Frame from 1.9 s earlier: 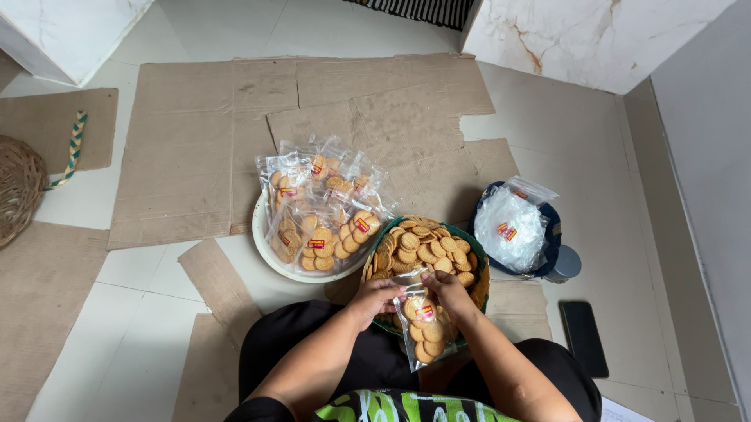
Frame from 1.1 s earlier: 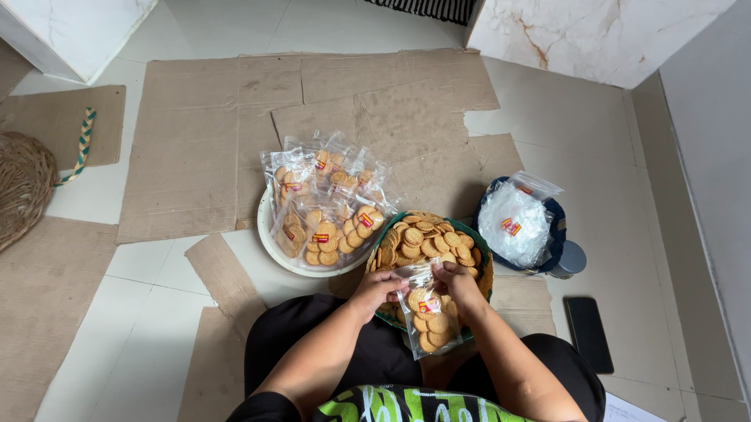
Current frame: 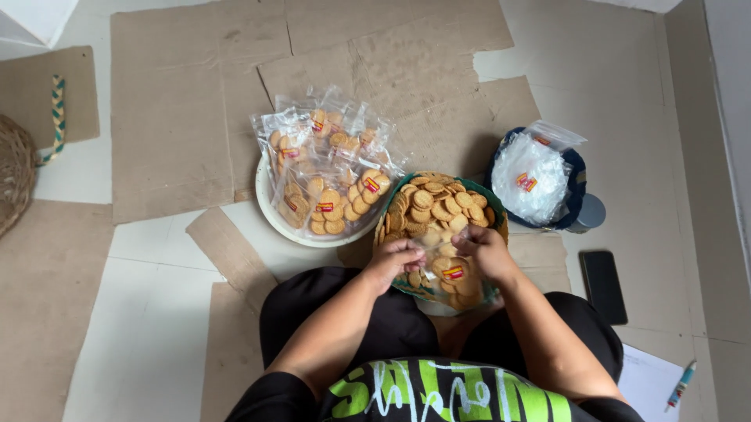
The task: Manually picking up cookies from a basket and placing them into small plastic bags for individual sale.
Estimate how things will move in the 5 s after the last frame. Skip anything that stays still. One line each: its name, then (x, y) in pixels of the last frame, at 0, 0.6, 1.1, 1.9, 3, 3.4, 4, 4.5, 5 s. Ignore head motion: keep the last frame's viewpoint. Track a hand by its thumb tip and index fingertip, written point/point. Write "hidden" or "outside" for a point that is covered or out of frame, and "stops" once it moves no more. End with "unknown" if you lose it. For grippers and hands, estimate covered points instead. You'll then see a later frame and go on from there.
clear plastic bag filled with cookies: (452, 268) (335, 199) (279, 192) (274, 158) stops
left hand: (423, 252)/(422, 253) (423, 272)/(431, 257) (421, 273)/(431, 261) (414, 265)/(420, 255) (412, 325)/(415, 319) (420, 330)/(426, 319) (410, 262)/(419, 254) (401, 253)/(411, 245) (404, 253)/(415, 245)
right hand: (452, 240)/(456, 245) (357, 194)/(361, 179) (274, 195)/(273, 181) (500, 224)/(523, 200) (542, 215)/(552, 204) (497, 215)/(532, 192) (499, 218)/(527, 188) (498, 212)/(528, 206) (504, 213)/(528, 208)

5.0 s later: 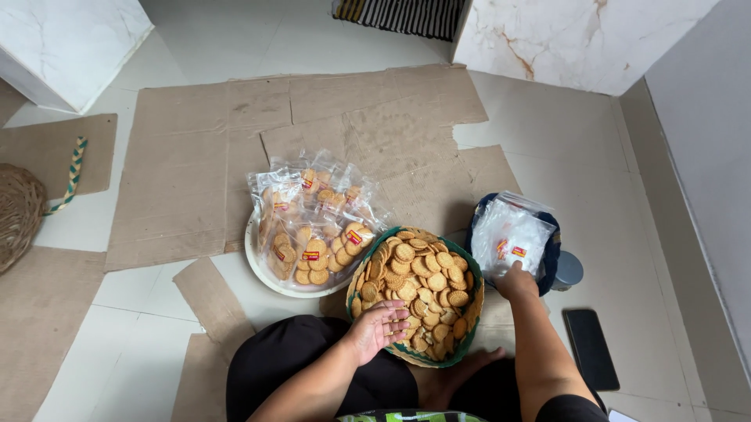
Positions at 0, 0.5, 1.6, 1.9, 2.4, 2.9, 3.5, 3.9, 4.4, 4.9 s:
clear zip bag with red label: (520, 241) (516, 233) (409, 320) (411, 323) (411, 332) (357, 287) (380, 315) (389, 337) (379, 317) (381, 322)
round golden cookie: hidden hidden hidden hidden hidden hidden (422, 296) (434, 281) (376, 309) (379, 312)
left hand: (391, 311)/(402, 303) (392, 303)/(404, 297) (425, 259)/(457, 284) (428, 333)/(451, 299) (413, 309)/(420, 305) (328, 265)/(364, 271) (359, 284)/(388, 300) (379, 299)/(402, 323) (360, 277)/(389, 287) (365, 283)/(390, 289)
right hand: (492, 275)/(515, 271) (507, 274)/(506, 267) (445, 288)/(445, 278) (449, 314)/(450, 323) (428, 321)/(437, 327) (441, 292)/(438, 288) (428, 309)/(425, 298) (438, 287)/(452, 276) (460, 290)/(464, 287) (472, 309)/(468, 307)

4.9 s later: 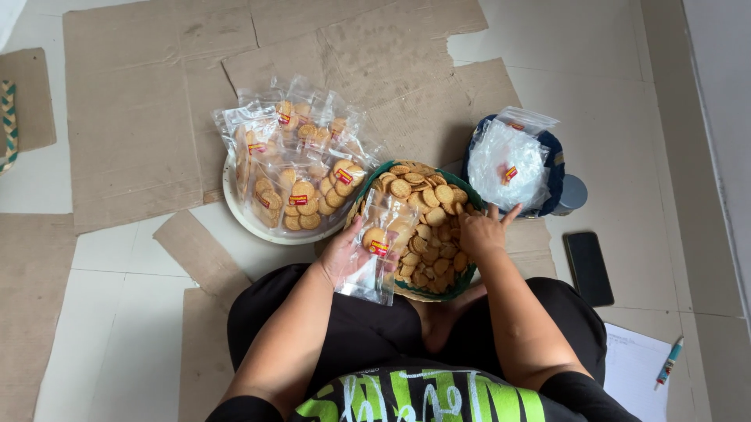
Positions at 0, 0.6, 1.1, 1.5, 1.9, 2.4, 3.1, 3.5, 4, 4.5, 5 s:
clear zip bag with red label: (379, 249) (386, 257) (390, 267) (403, 219) (397, 223) (395, 224) (401, 252) (406, 251) (412, 210) (383, 205) (383, 207)
round golden cookie: (375, 239) (382, 249) (388, 258) (396, 219) (387, 220) (389, 218) (386, 258) (380, 269) (375, 215) (352, 214) (350, 213)
round golden cookie: hidden (453, 194) (416, 250) (435, 206) (409, 231) (401, 233) (400, 265) (394, 276) (382, 229) (357, 228) (356, 228)
left hand: (357, 210)/(385, 215) (369, 223)/(401, 243) (378, 233)/(403, 257) (371, 227)/(382, 217) (383, 233)/(379, 233) (385, 231)/(380, 233) (410, 257)/(410, 249) (403, 268)/(400, 262) (379, 220)/(380, 218) (347, 211)/(350, 219) (350, 212)/(348, 215)
right hand: (472, 227)/(468, 225) (461, 196)/(461, 195) (416, 235)/(410, 235) (430, 213)/(438, 198) (420, 239)/(414, 218) (419, 240)/(417, 228) (415, 243)/(420, 242) (423, 234)/(429, 232) (443, 206)/(446, 206) (450, 242)/(451, 237) (456, 256)/(454, 255)

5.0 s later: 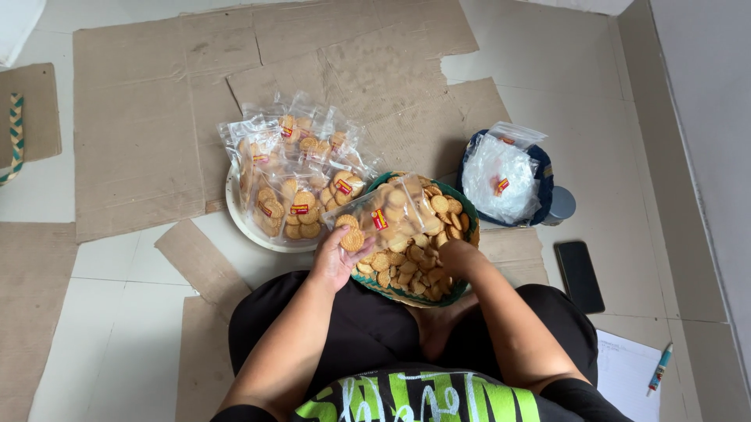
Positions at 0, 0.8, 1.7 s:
clear zip bag with red label: (379, 218) (378, 230) (389, 236)
round golden cookie: hidden (445, 210) (398, 237)
left hand: (347, 224)/(344, 226) (345, 229)/(345, 234) (356, 233)/(364, 231)
right hand: (450, 267)/(448, 266) (455, 208)/(459, 203) (420, 246)/(415, 227)

